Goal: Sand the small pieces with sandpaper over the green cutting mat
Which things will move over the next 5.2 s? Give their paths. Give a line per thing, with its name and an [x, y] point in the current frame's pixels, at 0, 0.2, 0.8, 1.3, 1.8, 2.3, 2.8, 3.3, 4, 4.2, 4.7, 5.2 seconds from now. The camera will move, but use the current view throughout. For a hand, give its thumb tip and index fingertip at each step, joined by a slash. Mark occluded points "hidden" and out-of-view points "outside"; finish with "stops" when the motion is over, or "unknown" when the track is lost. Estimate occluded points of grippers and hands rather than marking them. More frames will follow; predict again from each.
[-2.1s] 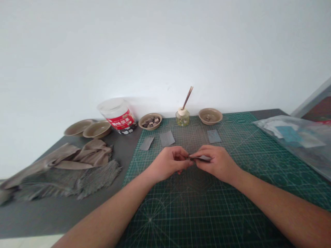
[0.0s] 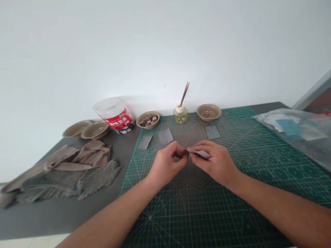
small dark wooden piece: [186, 152] [186, 151] [188, 152] [185, 151] [186, 149] [185, 146] [185, 149] [186, 148] [186, 149] [186, 153] [186, 153] [179, 144]
worn gray sandpaper piece: [200, 153] [199, 152] [201, 148] [199, 153] [201, 146] [203, 147] [198, 153] [202, 148] [199, 153] [202, 147] [199, 154] [192, 162]
left hand: [186, 157]/[183, 157] [186, 157]/[183, 157] [186, 158]/[183, 156] [186, 156]/[182, 156] [187, 155]/[186, 149] [188, 152]/[183, 152] [185, 153]/[184, 155] [186, 153]/[184, 153] [186, 154]/[183, 156] [186, 155]/[181, 156] [187, 159]/[184, 158] [182, 146]/[176, 140]
right hand: [192, 156]/[187, 152] [193, 156]/[187, 152] [193, 152]/[193, 155] [193, 156]/[187, 151] [194, 150]/[197, 154] [196, 149]/[192, 146] [193, 157]/[185, 148] [195, 150]/[190, 144] [194, 155]/[187, 150] [194, 150]/[190, 148] [194, 156]/[188, 150] [188, 164]/[186, 151]

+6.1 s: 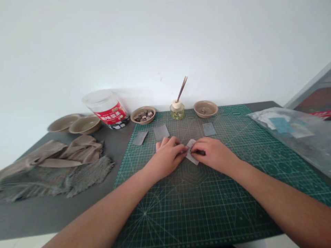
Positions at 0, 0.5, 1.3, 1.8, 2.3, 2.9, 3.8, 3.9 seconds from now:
right hand: [192, 155]/[192, 155] [195, 161]/[197, 164] [195, 161]/[198, 163] [196, 158]/[197, 160] [194, 156]/[196, 158] [196, 159]/[198, 161] [196, 159]/[199, 160] [195, 156]/[197, 158]

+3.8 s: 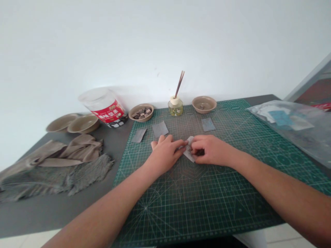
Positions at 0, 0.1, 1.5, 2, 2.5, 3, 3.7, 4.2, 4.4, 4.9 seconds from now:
small dark wooden piece: [194, 152] [191, 146] [172, 136] [150, 120] [137, 114] hidden hidden hidden hidden hidden
worn gray sandpaper piece: [189, 149] [189, 150] [196, 139] [192, 133] [172, 128] hidden hidden [178, 128] stops
gray sandpaper square: [160, 128] [160, 128] [160, 128] [160, 128] [160, 128] [155, 127] [181, 136] [191, 137] [195, 135] [190, 137]
left hand: [185, 148]/[186, 144] [185, 148]/[186, 144] [174, 134]/[170, 136] [151, 118]/[147, 117] [135, 113]/[135, 118] [138, 114]/[138, 118] [185, 146]/[187, 147] [182, 146]/[181, 142] stops
right hand: [195, 154]/[198, 155] [194, 152]/[196, 153] [190, 146]/[191, 140] [192, 137]/[194, 136] [165, 136]/[170, 123] [155, 132]/[160, 129] [184, 143]/[190, 144] [190, 134]/[189, 132] [191, 135]/[188, 131] [186, 140]/[185, 140]

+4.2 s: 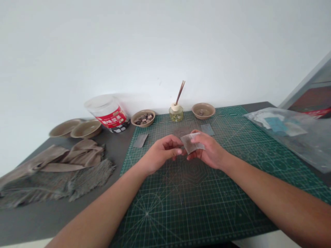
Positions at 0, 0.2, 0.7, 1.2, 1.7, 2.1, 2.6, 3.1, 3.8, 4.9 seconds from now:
gray sandpaper square: [192, 143] [196, 141] [190, 142] [186, 143] [187, 146] stops
left hand: [184, 152]/[182, 148] [182, 152]/[180, 146] [182, 152]/[181, 146] [181, 153]/[179, 149] [181, 154]/[179, 150] stops
right hand: [191, 140]/[190, 138] [192, 141]/[189, 137] [187, 146]/[186, 146] [184, 153]/[183, 149] [183, 151]/[180, 150] [185, 153]/[186, 155] [184, 154]/[183, 155] [183, 154]/[182, 155] [184, 157]/[184, 157] [184, 153]/[179, 151]

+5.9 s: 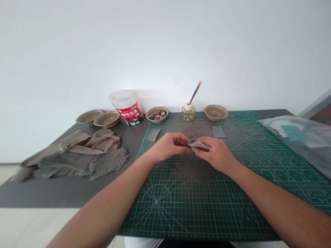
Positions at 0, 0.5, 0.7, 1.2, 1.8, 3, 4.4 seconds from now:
left hand: [191, 152]/[190, 146] [191, 153]/[190, 148] [190, 153]/[190, 148] [191, 154]/[190, 149] [188, 145]/[184, 141] [192, 151]/[188, 144] [191, 152]/[188, 141]
right hand: [194, 150]/[190, 147] [194, 151]/[191, 150] [194, 151]/[190, 150] [194, 151]/[190, 152] [197, 144]/[191, 140] [194, 149]/[192, 146] [194, 150]/[189, 147]

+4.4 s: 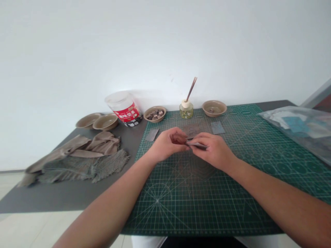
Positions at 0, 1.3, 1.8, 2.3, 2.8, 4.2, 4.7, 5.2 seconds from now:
small dark wooden piece: [188, 144] hidden hidden [186, 136] hidden [187, 145] stops
gray sandpaper square: [197, 144] [192, 149] [191, 150] [195, 141] [194, 147] [193, 144] [194, 142] [191, 143]
left hand: [190, 150]/[186, 139] [187, 143]/[182, 145] [188, 141]/[183, 144] [189, 139]/[183, 140] [189, 141]/[183, 144] stops
right hand: [193, 148]/[187, 145] [194, 151]/[183, 137] [197, 149]/[183, 135] [195, 144]/[187, 131] [197, 149]/[185, 134] [195, 147]/[182, 136] stops

